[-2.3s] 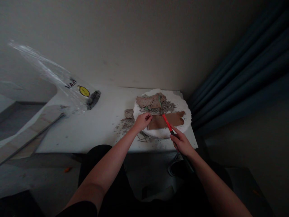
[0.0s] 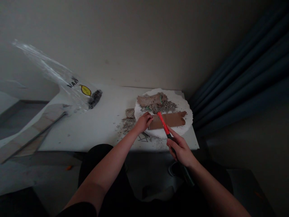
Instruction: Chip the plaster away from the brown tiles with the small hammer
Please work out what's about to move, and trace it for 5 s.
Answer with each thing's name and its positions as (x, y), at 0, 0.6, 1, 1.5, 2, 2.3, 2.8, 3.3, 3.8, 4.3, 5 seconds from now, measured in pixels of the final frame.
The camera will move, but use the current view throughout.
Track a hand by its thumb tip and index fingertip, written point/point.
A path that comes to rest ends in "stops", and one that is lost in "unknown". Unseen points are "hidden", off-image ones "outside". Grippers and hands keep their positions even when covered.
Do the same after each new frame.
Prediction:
small hammer with red and black handle: (169, 134) (168, 135) (168, 135) (165, 136) (177, 129) (176, 129) (176, 130) (176, 131) (176, 131) (176, 131) (170, 135)
thin metal nail: (154, 116) (153, 117) (147, 113) hidden hidden hidden hidden hidden hidden hidden hidden
thin metal nail: hidden hidden hidden hidden hidden (139, 130) (153, 115) (155, 116) stops
left hand: (153, 119)/(152, 121) (154, 120)/(153, 122) (142, 117)/(146, 114) (132, 124)/(132, 123) unknown
right hand: (167, 139)/(167, 126) (166, 140)/(166, 127) (166, 141)/(165, 128) (165, 141)/(164, 129) (175, 134)/(176, 123) (174, 133)/(175, 123) (174, 134)/(175, 123) (174, 134)/(175, 123) (174, 134)/(175, 124) (174, 134)/(175, 123) (169, 140)/(168, 126)

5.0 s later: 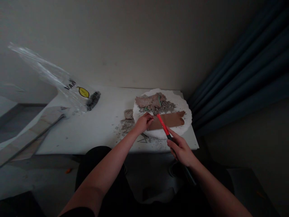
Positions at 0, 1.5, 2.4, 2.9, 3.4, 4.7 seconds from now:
small hammer with red and black handle: (168, 135) (167, 136) (171, 133) stops
left hand: (153, 119)/(153, 120) (145, 117)/(147, 114) (139, 139)/(138, 138) (132, 128)/(132, 128) (155, 118)/(155, 118) (154, 117)/(155, 118)
right hand: (168, 140)/(166, 127) (165, 141)/(164, 129) (170, 138)/(171, 125) stops

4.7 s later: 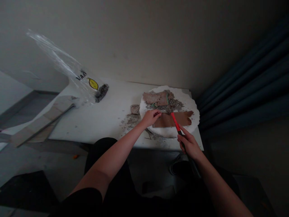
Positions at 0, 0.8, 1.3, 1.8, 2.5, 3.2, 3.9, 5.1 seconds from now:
small hammer with red and black handle: (179, 131) (179, 131) (176, 132) (177, 132) (174, 135) (173, 137) (181, 132) (181, 132)
thin metal nail: (163, 113) (163, 113) (162, 114) (162, 113) (160, 115) (143, 107) hidden hidden
thin metal nail: hidden hidden hidden hidden hidden hidden (150, 136) (163, 113)
left hand: (161, 115)/(161, 116) (162, 116)/(161, 116) (162, 116)/(161, 117) (162, 117)/(160, 118) (161, 118)/(160, 119) (142, 110)/(143, 106) (147, 139)/(148, 140) (162, 116)/(161, 116)
right hand: (178, 135)/(179, 124) (178, 135)/(178, 124) (176, 137)/(176, 124) (175, 138)/(176, 125) (174, 140)/(174, 127) (172, 141)/(172, 129) (179, 135)/(181, 124) (179, 136)/(180, 125)

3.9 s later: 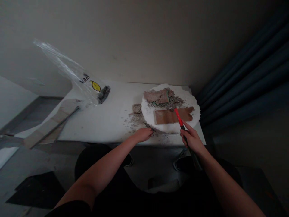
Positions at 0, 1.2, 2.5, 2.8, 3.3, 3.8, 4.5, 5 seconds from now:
small hammer with red and black handle: (182, 127) (182, 127) (182, 125) (179, 128) (178, 128) (181, 126) (179, 128) (177, 130)
thin metal nail: (153, 133) (164, 110) (164, 110) (163, 112) (162, 111) (164, 111) (163, 110) (157, 110)
left hand: (150, 136)/(150, 137) (163, 113)/(162, 113) (163, 114)/(163, 114) (164, 114)/(162, 110) (164, 115)/(161, 110) (163, 115)/(161, 111) (163, 115)/(161, 108) (156, 112)/(156, 104)
right hand: (180, 130)/(181, 119) (180, 130)/(181, 120) (181, 130)/(182, 118) (179, 132)/(179, 119) (178, 132)/(177, 119) (179, 131)/(178, 119) (178, 133)/(177, 120) (176, 134)/(175, 123)

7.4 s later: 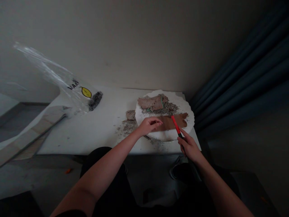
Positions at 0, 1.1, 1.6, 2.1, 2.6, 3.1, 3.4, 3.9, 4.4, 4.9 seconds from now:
small hammer with red and black handle: (179, 133) (180, 134) (180, 135) (179, 134) (180, 135) (177, 136) (175, 137) (173, 138) (172, 140) (184, 131)
thin metal nail: (163, 123) (160, 117) (161, 117) (161, 117) (162, 117) (161, 118) (160, 119) (156, 117) (145, 111) hidden
left hand: (161, 125)/(162, 124) (159, 120)/(159, 119) (159, 120)/(160, 120) (159, 120)/(160, 120) (160, 121)/(160, 121) (161, 121)/(161, 122) (161, 121)/(160, 123) (154, 120)/(157, 116) (142, 117)/(143, 112) (136, 135)/(136, 136)
right hand: (178, 138)/(179, 127) (178, 138)/(178, 127) (178, 138)/(178, 127) (177, 138)/(178, 127) (180, 141)/(179, 127) (177, 142)/(175, 128) (175, 143)/(174, 129) (173, 143)/(172, 130) (171, 145)/(170, 132) (183, 137)/(184, 124)

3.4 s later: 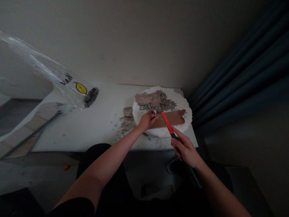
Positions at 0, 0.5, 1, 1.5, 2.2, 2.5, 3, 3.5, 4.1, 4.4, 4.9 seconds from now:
small hammer with red and black handle: (173, 133) (170, 134) (169, 136) (182, 128) stops
thin metal nail: (158, 115) (154, 113) (142, 108) hidden hidden hidden hidden hidden hidden hidden hidden
thin metal nail: hidden hidden hidden hidden hidden hidden (145, 133) (157, 137) (159, 114) stops
left hand: (158, 118)/(157, 120) (152, 117)/(154, 112) (139, 114)/(141, 109) (133, 132)/(134, 132) (142, 135)/(143, 134) (142, 134)/(144, 134) (141, 135)/(143, 135) (153, 139)/(155, 137) (158, 117)/(158, 116) stops
right hand: (172, 139)/(171, 126) (170, 139)/(169, 127) (168, 141)/(167, 129) (180, 133)/(181, 121) (179, 133)/(180, 122) stops

